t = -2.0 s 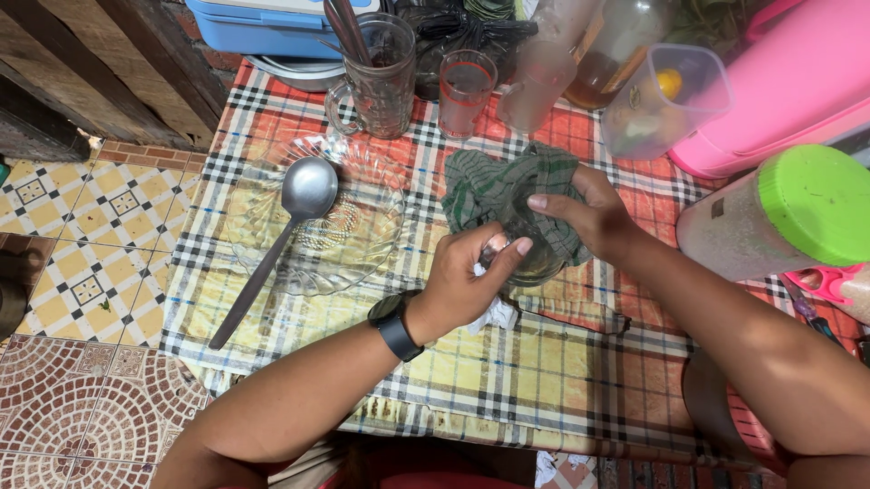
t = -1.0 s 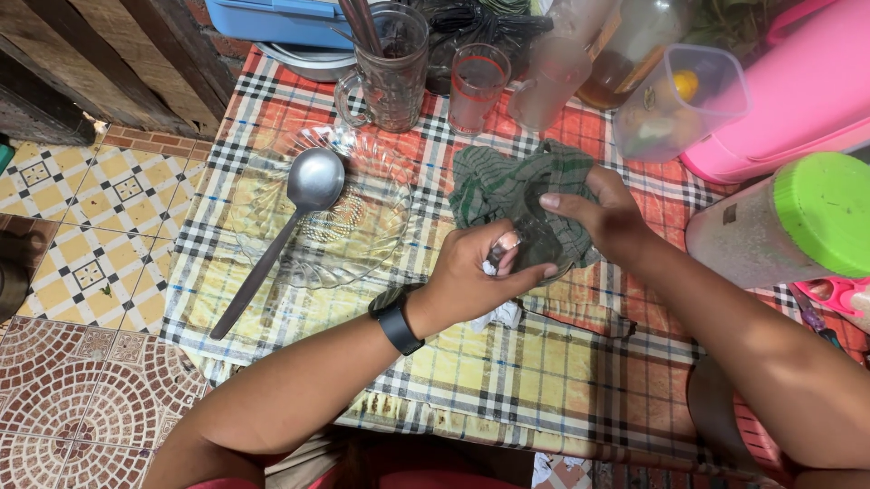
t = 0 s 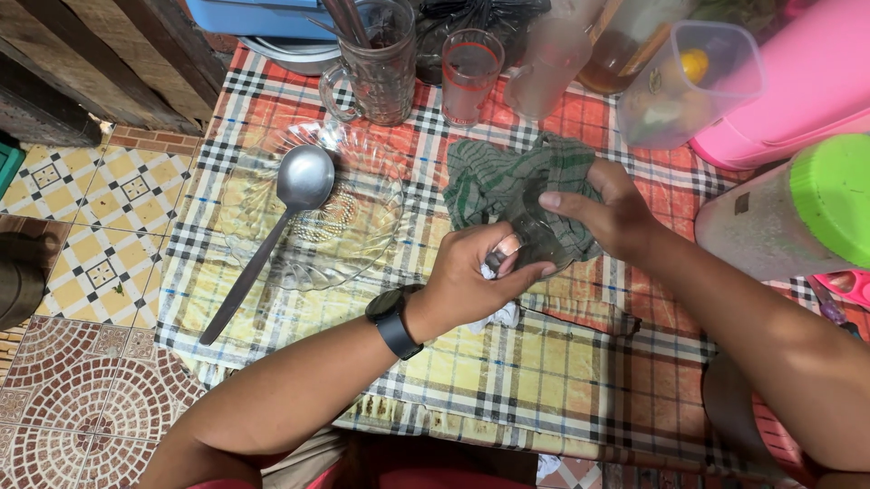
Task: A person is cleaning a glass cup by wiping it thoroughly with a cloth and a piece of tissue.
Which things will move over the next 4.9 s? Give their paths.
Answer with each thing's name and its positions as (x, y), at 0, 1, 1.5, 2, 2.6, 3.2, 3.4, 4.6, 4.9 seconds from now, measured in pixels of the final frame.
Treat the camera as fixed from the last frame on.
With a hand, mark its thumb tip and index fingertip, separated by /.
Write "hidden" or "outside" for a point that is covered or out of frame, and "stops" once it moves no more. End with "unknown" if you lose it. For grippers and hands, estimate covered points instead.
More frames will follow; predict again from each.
right hand: (542, 192)/(534, 182) (533, 168)/(532, 179) (545, 154)/(536, 178) (568, 153)/(561, 187) (561, 151)/(543, 182) (547, 157)/(533, 174) (535, 157)/(543, 160) (547, 164)/(533, 180) (546, 163)/(530, 180)

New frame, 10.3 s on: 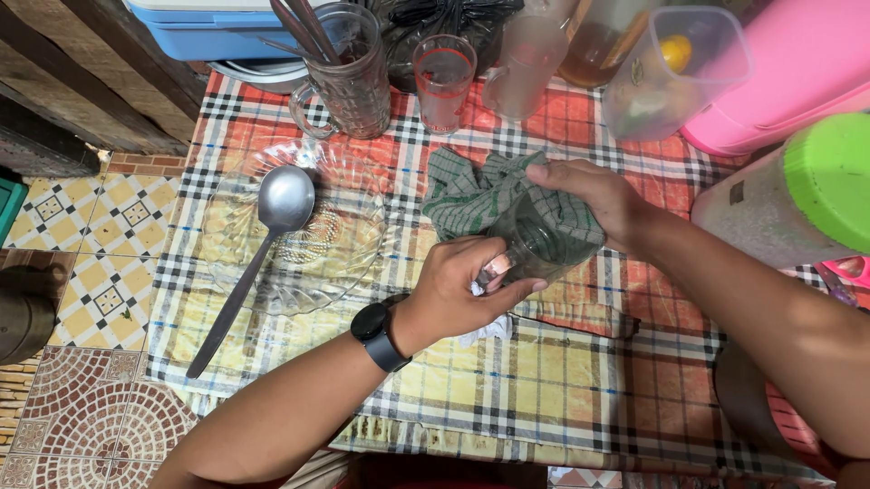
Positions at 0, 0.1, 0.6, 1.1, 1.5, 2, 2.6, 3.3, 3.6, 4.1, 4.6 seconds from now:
clear glass mug with handle: (544, 238) (543, 237) (542, 237) (539, 235) (538, 242) (533, 242) (532, 239) (517, 235) (509, 240) (512, 232) (516, 232)
left hand: (541, 278)/(489, 286) (540, 277)/(490, 286) (537, 277)/(490, 284) (534, 280)/(484, 278) (525, 284)/(475, 281) (526, 285)/(472, 282) (530, 285)/(478, 280) (526, 272)/(476, 274) (510, 266)/(474, 274) (523, 267)/(471, 271) (524, 273)/(474, 274)
right hand: (524, 169)/(513, 182) (524, 168)/(514, 183) (519, 173)/(507, 182) (537, 154)/(511, 173) (545, 163)/(530, 181) (561, 132)/(521, 178) (526, 149)/(543, 180) (555, 189)/(548, 217) (500, 255)/(532, 243) (540, 156)/(537, 174) (547, 172)/(540, 185)

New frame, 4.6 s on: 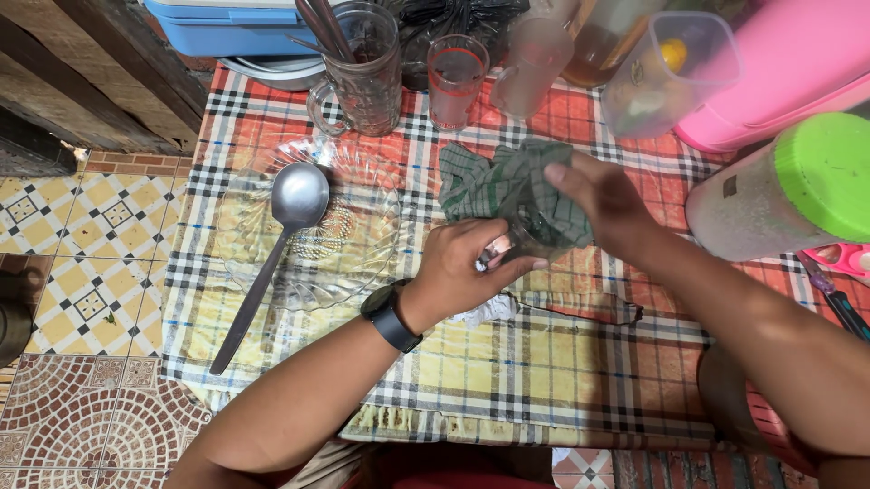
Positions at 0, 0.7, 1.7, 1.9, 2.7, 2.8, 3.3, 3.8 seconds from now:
clear glass mug with handle: (534, 220) (522, 226) (525, 208) (520, 203) (529, 217) stops
green checked cloth: (519, 186) (493, 184) (520, 171) (522, 169) (515, 181) stops
left hand: (543, 259)/(494, 261) (538, 253)/(491, 261) (527, 230)/(484, 244) (525, 219)/(480, 240) (538, 241)/(490, 254) stops
right hand: (557, 164)/(546, 177) (507, 236)/(537, 222) (553, 146)/(542, 141) (547, 174)/(524, 150) (550, 163)/(546, 186) (543, 171)/(533, 187) (549, 173)/(532, 179) (542, 146)/(548, 184)

